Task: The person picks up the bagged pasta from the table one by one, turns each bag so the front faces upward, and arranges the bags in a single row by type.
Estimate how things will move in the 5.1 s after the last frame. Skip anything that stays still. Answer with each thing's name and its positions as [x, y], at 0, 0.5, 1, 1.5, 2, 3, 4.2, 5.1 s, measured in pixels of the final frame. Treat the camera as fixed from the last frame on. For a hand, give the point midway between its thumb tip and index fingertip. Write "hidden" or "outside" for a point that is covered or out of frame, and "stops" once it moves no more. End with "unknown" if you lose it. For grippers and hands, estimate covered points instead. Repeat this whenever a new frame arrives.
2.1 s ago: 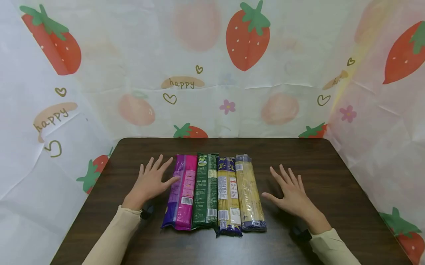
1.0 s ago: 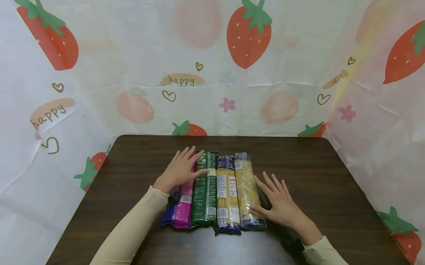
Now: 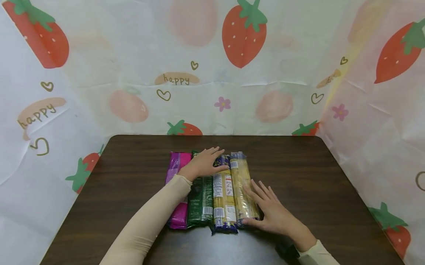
La Sicilia spaghetti bag with navy label: [244, 190] [244, 190] [242, 187] [243, 187] [244, 186] [240, 181] [237, 180] [234, 177]
left hand: [223, 157] [232, 159] [232, 158] [232, 158] [228, 156] [226, 155] [223, 150] [216, 146]

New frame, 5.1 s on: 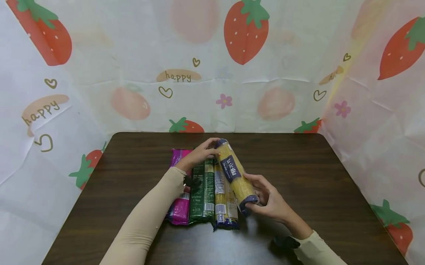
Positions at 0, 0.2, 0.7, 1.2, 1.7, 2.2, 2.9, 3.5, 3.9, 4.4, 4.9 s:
La Sicilia spaghetti bag with navy label: [236, 174] [236, 174] [236, 172] [236, 171] [241, 172] [246, 169] [250, 167] [253, 167] stops
left hand: [218, 144] [217, 145] [215, 146] [216, 143] [222, 143] [230, 142] [236, 145] [240, 147] [242, 148] [236, 151] [225, 152]
right hand: [240, 186] [241, 184] [242, 181] [242, 183] [245, 186] [249, 183] [252, 179] [255, 177] [256, 178] [257, 180] [248, 181]

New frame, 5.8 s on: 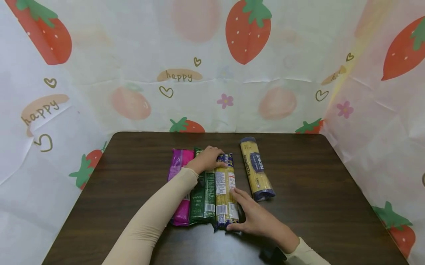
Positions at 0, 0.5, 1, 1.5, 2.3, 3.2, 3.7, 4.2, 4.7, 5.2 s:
yellow spaghetti bag with blue patterned ends: [226, 191] [226, 190] [226, 191] [229, 190] [231, 183] [234, 178] [233, 177] [228, 177] stops
left hand: [223, 157] [223, 158] [222, 158] [222, 155] [215, 149] [214, 146] [213, 144] [212, 142] [210, 140] [211, 145]
right hand: [224, 202] [219, 206] [221, 205] [227, 203] [234, 194] [237, 186] [237, 186] [236, 188] stops

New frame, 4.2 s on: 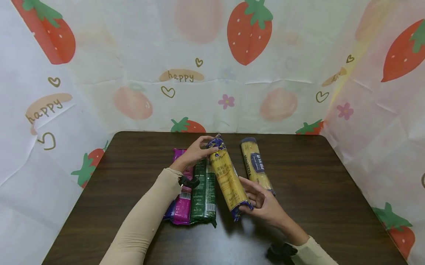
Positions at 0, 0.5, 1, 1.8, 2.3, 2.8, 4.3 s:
right hand: [236, 188] [237, 187] [236, 190] [235, 188] [233, 185] [232, 183] [226, 186]

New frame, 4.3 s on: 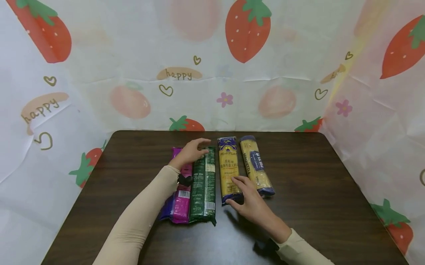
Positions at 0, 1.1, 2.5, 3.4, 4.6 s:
green Olivoila pasta bag with red label: [203, 185] [203, 185] [206, 184] [210, 182] [214, 179]
left hand: [208, 145] [201, 152] [201, 152] [201, 149] [199, 149]
right hand: [225, 185] [201, 201] [202, 197] [211, 196] [216, 192]

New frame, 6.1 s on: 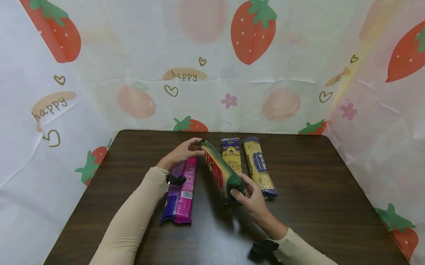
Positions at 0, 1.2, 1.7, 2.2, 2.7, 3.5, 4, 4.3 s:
green Olivoila pasta bag with red label: [221, 171] [220, 171] [220, 170] [221, 168] [219, 169] [212, 170] stops
left hand: [203, 147] [200, 144] [199, 143] [199, 141] [197, 142] [197, 140] [200, 140] [202, 140]
right hand: [227, 176] [226, 179] [228, 176] [231, 174] [228, 176] [219, 184] [213, 184] [212, 183]

